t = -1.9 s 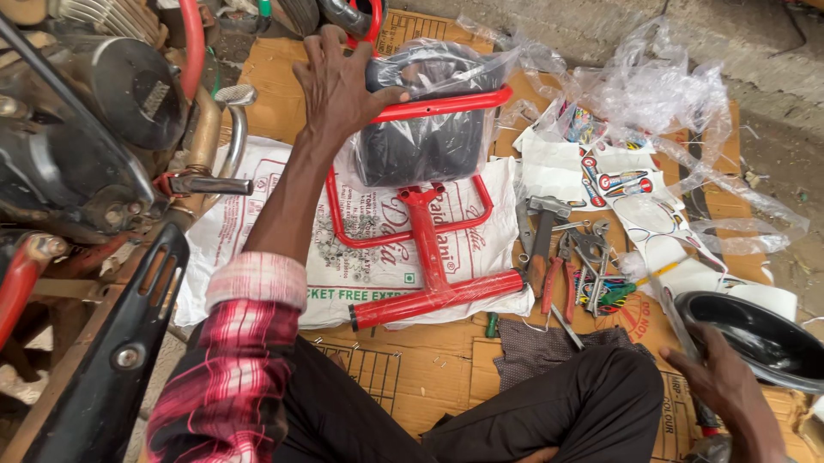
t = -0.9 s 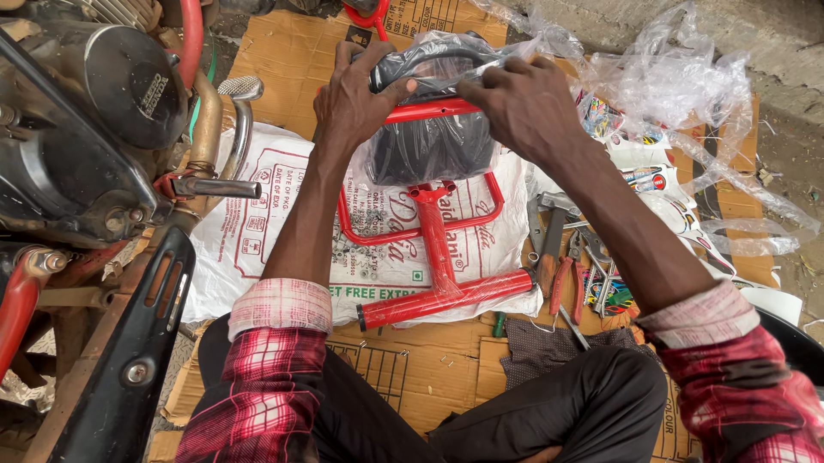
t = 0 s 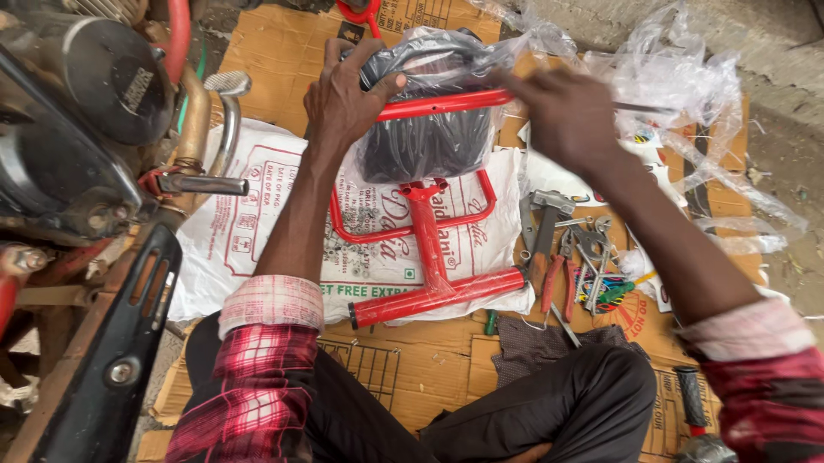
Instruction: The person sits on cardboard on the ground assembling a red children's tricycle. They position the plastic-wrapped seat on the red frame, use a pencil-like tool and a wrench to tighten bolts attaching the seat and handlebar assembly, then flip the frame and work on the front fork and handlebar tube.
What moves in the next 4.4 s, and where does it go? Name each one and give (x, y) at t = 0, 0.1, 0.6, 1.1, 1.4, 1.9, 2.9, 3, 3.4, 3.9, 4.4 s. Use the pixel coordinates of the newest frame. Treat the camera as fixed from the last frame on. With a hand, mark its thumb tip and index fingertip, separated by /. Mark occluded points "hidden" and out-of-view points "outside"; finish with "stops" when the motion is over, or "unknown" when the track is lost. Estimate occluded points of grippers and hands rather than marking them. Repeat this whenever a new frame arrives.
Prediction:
long flat metal blade: (566, 98) (525, 98) (569, 85) (470, 87) (567, 87) (564, 244) (572, 251) stops
left hand: (405, 84)/(378, 49) (405, 85)/(378, 50) (408, 84)/(385, 45) (405, 80)/(382, 46) (406, 80)/(383, 43) (402, 80)/(364, 58) (411, 79)/(379, 44) (411, 79)/(377, 44) (415, 84)/(378, 41) stops
right hand: (538, 99)/(498, 76) (477, 106)/(451, 82) (535, 89)/(504, 76) (453, 107)/(429, 87) (530, 92)/(505, 78) (540, 226)/(543, 227) (433, 132)/(445, 138) (424, 162)/(435, 160) (432, 128)/(440, 112) (409, 142)/(423, 121) (385, 148)/(393, 127)

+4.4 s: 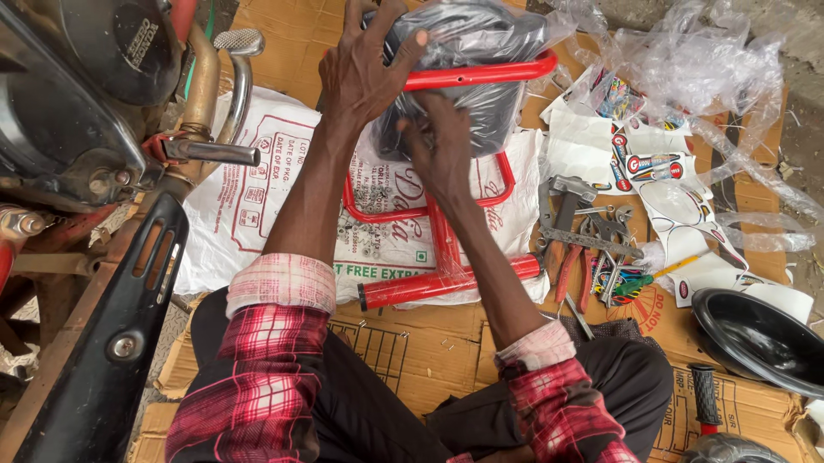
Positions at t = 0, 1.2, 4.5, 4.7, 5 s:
red tricycle frame with plastic-wrapped black seat: (431, 148) (436, 144) hidden (443, 167) (444, 166)
left hand: (424, 39)/(405, 6) (410, 29)/(392, 9) unknown
right hand: (400, 123)/(411, 101) (482, 47)/outside (322, 194)/(326, 186) (311, 196)/(322, 185) (321, 190)/(335, 183)

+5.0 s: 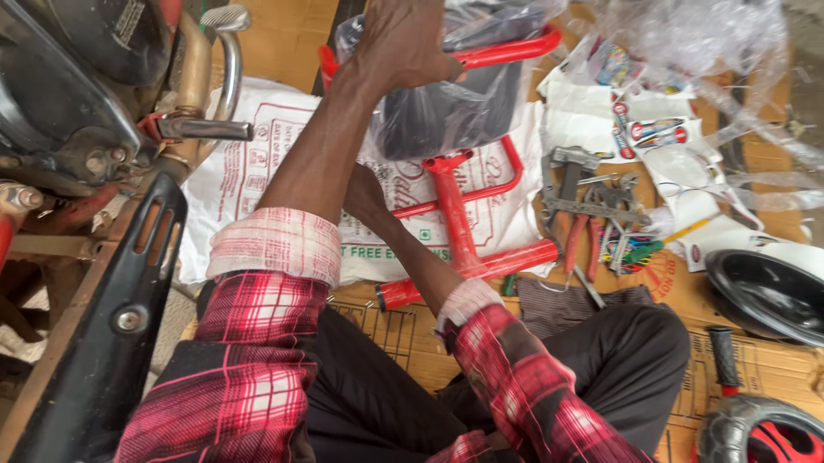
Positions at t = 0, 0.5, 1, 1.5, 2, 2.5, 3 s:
left hand: (456, 73)/(431, 27) (449, 71)/outside (446, 73)/outside (453, 69)/(423, 49) (460, 74)/(426, 26) (459, 73)/outside (458, 65)/outside
right hand: (322, 180)/(336, 173) (379, 182)/(375, 166) (459, 142)/(460, 136) (483, 68)/(479, 59) (474, 67)/(471, 58) (470, 63)/(465, 50) (460, 57)/(482, 61)

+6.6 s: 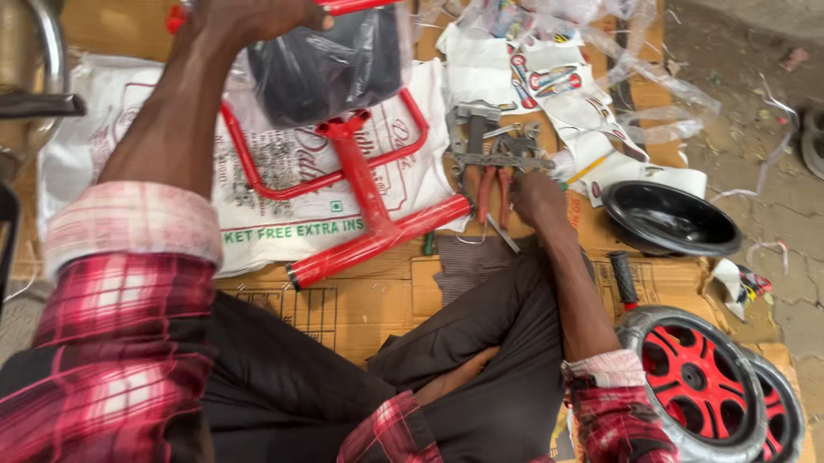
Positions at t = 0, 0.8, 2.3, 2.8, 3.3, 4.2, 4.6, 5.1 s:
red tricycle frame with plastic-wrapped black seat: (335, 109) (339, 108) hidden hidden hidden (328, 120) (335, 129) (336, 129)
yellow screwdriver with green handle: (579, 175) (588, 175) (410, 77) (392, 79) (367, 39) (371, 42) (358, 45) (348, 56)
left hand: (330, 20)/(305, 4) (339, 31)/outside unknown
right hand: (513, 195)/(519, 192) (557, 179)/(559, 187) (487, 114)/(481, 80) (490, 113)/(464, 85) (461, 65)/(446, 30) (484, 103)/(451, 46) (490, 110)/(474, 64) (501, 103)/(464, 51)

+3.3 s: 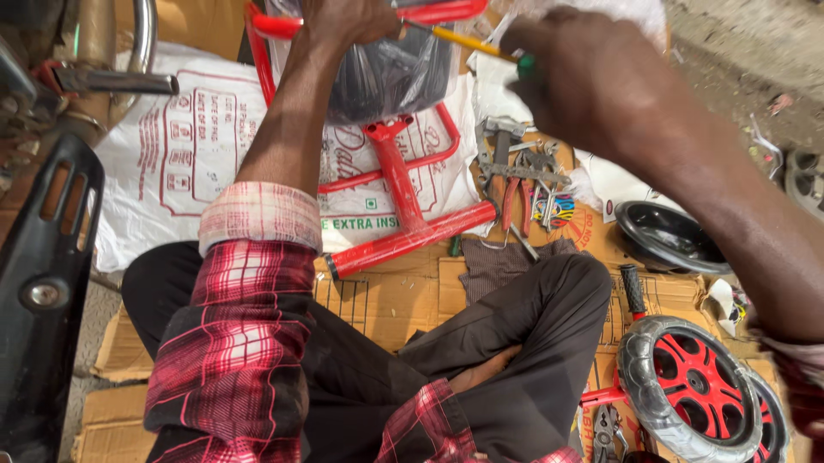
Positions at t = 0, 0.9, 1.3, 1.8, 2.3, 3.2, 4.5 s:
yellow screwdriver with green handle: (479, 46) (469, 61) (469, 67) (472, 64) (482, 72) (460, 66) (468, 68)
right hand: (519, 78)/(506, 46) (532, 114)/(509, 61) (538, 121)/(525, 79) (551, 115)/(524, 66) (512, 106)/(515, 89) (527, 104)/(497, 64) (496, 109)/(493, 82)

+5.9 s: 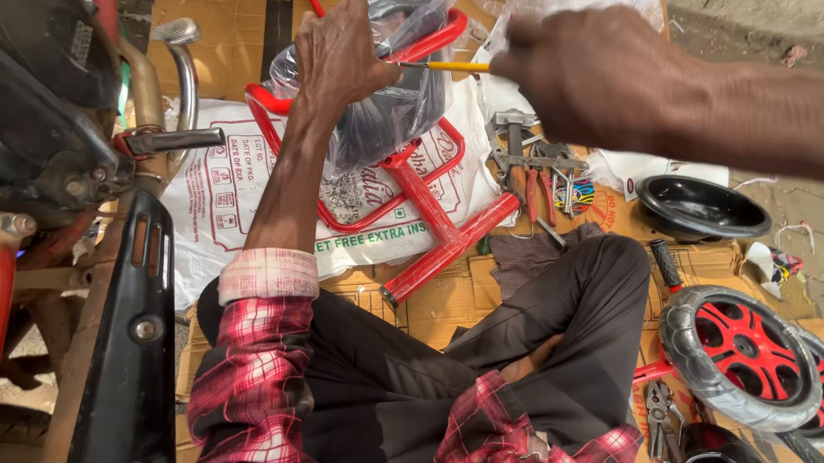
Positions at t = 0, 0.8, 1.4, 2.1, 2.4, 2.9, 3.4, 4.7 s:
yellow screwdriver with green handle: (466, 67) (478, 76) (472, 77) (476, 81) (469, 79) (482, 81) (487, 73) (484, 83)
left hand: (384, 71)/(362, 10) (385, 69)/(362, 24) (385, 75)/(360, 28) (379, 80)/(359, 36) (381, 74)/(359, 28) stops
right hand: (547, 106)/(526, 81) (533, 95)/(528, 77) (544, 107)/(532, 83) (520, 103)/(508, 87) (537, 121)/(511, 91) (517, 110)/(506, 78) (517, 103)/(512, 80) (518, 122)/(509, 78)

